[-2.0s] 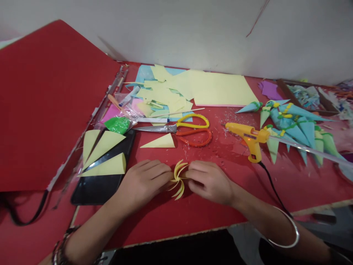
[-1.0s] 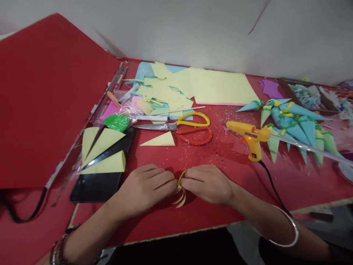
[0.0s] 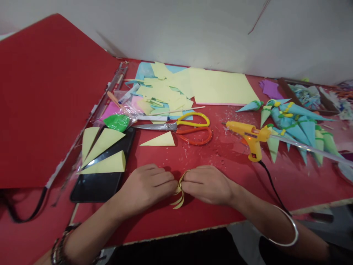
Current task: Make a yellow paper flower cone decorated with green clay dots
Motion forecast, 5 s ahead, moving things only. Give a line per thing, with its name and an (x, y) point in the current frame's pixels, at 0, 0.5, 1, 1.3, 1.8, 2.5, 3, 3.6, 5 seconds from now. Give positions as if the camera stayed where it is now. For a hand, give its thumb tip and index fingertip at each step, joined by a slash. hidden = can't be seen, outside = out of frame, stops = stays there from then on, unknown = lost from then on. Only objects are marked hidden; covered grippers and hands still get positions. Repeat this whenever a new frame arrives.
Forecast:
yellow paper petal swirl: (180, 190) (181, 176) (179, 173) (179, 173) (173, 171) (179, 174) (179, 174) (181, 184) (177, 167)
yellow paper cone: (162, 140) (162, 140) (162, 140) (162, 140) (162, 140) (177, 148) (174, 146) (170, 139) (166, 141)
left hand: (175, 185)/(173, 189) (177, 179)/(175, 176) (170, 177)/(171, 158) (177, 186)/(179, 154) (161, 155)/(159, 133) (160, 152)/(166, 144) (175, 154)/(172, 139) (164, 145)/(166, 139) (182, 171)/(186, 165)
right hand: (185, 186)/(183, 192) (185, 184)/(186, 181) (179, 194)/(177, 159) (178, 187)/(176, 162) (179, 177)/(177, 165) (180, 182)/(179, 160) (232, 174)/(240, 188) (178, 181)/(176, 178) (185, 171)/(179, 168)

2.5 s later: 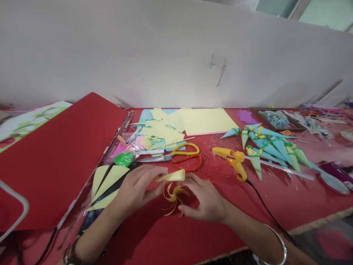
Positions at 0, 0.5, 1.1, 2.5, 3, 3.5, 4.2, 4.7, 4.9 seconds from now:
yellow paper petal swirl: (175, 197) (175, 197) (179, 209) (175, 192) (173, 197) (175, 198) (173, 197) (173, 193) (173, 190)
yellow paper cone: (173, 176) (172, 175) (169, 169) (165, 170) stops
left hand: (161, 180)/(165, 174) (174, 183)/(171, 168) (164, 175)/(166, 169) (181, 198)/(183, 191) (181, 204)/(179, 202) (180, 199)/(179, 197) (179, 205)/(183, 197) (177, 202)/(179, 200) (178, 195)/(180, 198)
right hand: (179, 208)/(178, 187) (213, 191)/(223, 203) (176, 206)/(175, 204) (181, 195)/(176, 193) (182, 205)/(173, 192) (170, 212)/(169, 194) (177, 205)/(171, 205) (179, 202)/(172, 203) (179, 201)/(171, 197)

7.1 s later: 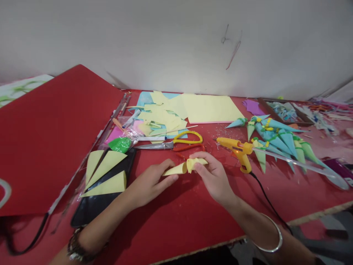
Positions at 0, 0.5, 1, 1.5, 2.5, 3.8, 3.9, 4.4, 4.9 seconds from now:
yellow paper petal swirl: (196, 164) (198, 166) (196, 170) (195, 171) (194, 174) (188, 165) (192, 164) (188, 175) (181, 177)
yellow paper cone: (178, 169) (180, 172) (179, 174) (180, 176) (180, 177) (187, 173) (190, 172) (188, 182) (183, 185)
left hand: (177, 175)/(172, 178) (182, 179)/(175, 182) (180, 180)/(176, 178) (183, 184)/(174, 176) (183, 188)/(174, 180) (183, 178)/(190, 180) (180, 174)/(184, 174) (178, 180)/(182, 177) (179, 181)/(178, 174)
right hand: (194, 164)/(190, 160) (194, 169)/(194, 164) (191, 173)/(192, 170) (190, 174)/(188, 171) (190, 179)/(188, 176) (180, 178)/(177, 169) (183, 174)/(180, 166) (178, 184)/(180, 183) (176, 189)/(176, 178)

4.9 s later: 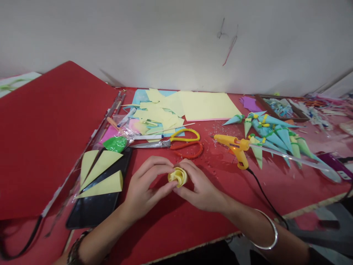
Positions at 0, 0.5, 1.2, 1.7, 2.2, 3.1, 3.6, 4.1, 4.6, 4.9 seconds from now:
yellow paper petal swirl: (178, 176) (174, 178) (170, 175) (161, 164) (157, 153) (155, 161) (176, 176) (176, 177) (184, 172) (179, 184)
yellow paper cone: (180, 183) (181, 180) (176, 181) (170, 172) (167, 166) (156, 171) (172, 188) (170, 189) (177, 181) (172, 196)
left hand: (176, 179)/(175, 173) (179, 190)/(179, 163) (180, 186)/(182, 165) (176, 177)/(173, 175) (174, 170)/(174, 170) (172, 179)/(165, 179) (187, 202)/(175, 198) (182, 209)/(175, 202) (188, 189)/(187, 184) (189, 208)/(181, 201)
right hand: (173, 188)/(173, 176) (172, 191)/(171, 182) (173, 189)/(174, 186) (170, 188)/(175, 193) (170, 187)/(173, 201) (172, 188)/(170, 180) (179, 181)/(165, 175) (175, 188)/(163, 183) (173, 186)/(171, 178) (176, 209)/(163, 179)

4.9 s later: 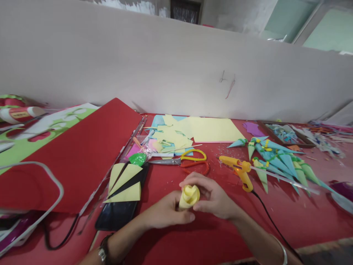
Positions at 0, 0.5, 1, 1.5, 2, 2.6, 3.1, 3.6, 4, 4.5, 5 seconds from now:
yellow paper petal swirl: (191, 194) (182, 201) (184, 203) (189, 183) (188, 180) (196, 173) (197, 168) (192, 173) (182, 183) (183, 184) (179, 178)
yellow paper cone: (185, 203) (181, 211) (182, 211) (183, 194) (184, 194) (191, 190) (193, 185) (194, 185) (191, 188) (192, 189) (189, 187)
left hand: (198, 215)/(191, 212) (193, 205)/(182, 208) (192, 210)/(180, 212) (195, 204)/(186, 211) (196, 206)/(187, 226) (194, 216)/(197, 222) (199, 214)/(196, 225) (194, 201)/(194, 190) (185, 186)/(188, 176) (185, 186)/(192, 178) (186, 185)/(187, 176)
right hand: (189, 211)/(179, 187) (172, 223)/(165, 198) (173, 221)/(169, 202) (178, 196)/(176, 185) (181, 195)/(179, 190) (198, 180)/(188, 180) (190, 184)/(188, 171) (189, 187)/(186, 184) (184, 193)/(185, 188) (184, 194)/(182, 185) (189, 195)/(182, 184)

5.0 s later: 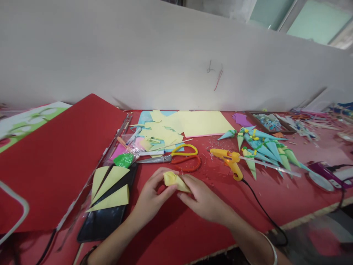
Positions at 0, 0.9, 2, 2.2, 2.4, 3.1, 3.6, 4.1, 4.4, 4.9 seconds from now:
yellow paper petal swirl: (169, 177) (157, 170) (177, 180) stops
yellow paper cone: (180, 185) (157, 193) (170, 185) (171, 186) (169, 186) (165, 190) (165, 190) hidden hidden hidden
plastic bag of green clay: (125, 159) (125, 159) (125, 159) (125, 159) (125, 159) (129, 156) (146, 162) (172, 188) (174, 195) (173, 194)
left hand: (176, 183)/(178, 174) (167, 171)/(164, 163) (168, 190)/(177, 173) (165, 190)/(171, 189) (160, 194)/(166, 200) (140, 162)/(133, 147) (155, 167)/(151, 148) (183, 204)/(179, 171) (188, 220)/(183, 178) (188, 213)/(179, 183)
right hand: (180, 193)/(173, 183) (230, 163)/(231, 162) (232, 164)/(237, 156) (236, 167)/(241, 157) (237, 174)/(241, 177) (190, 176)/(189, 181) (190, 175)/(186, 174) (181, 197)/(175, 189) (181, 201)/(175, 202) (181, 196)/(181, 196)

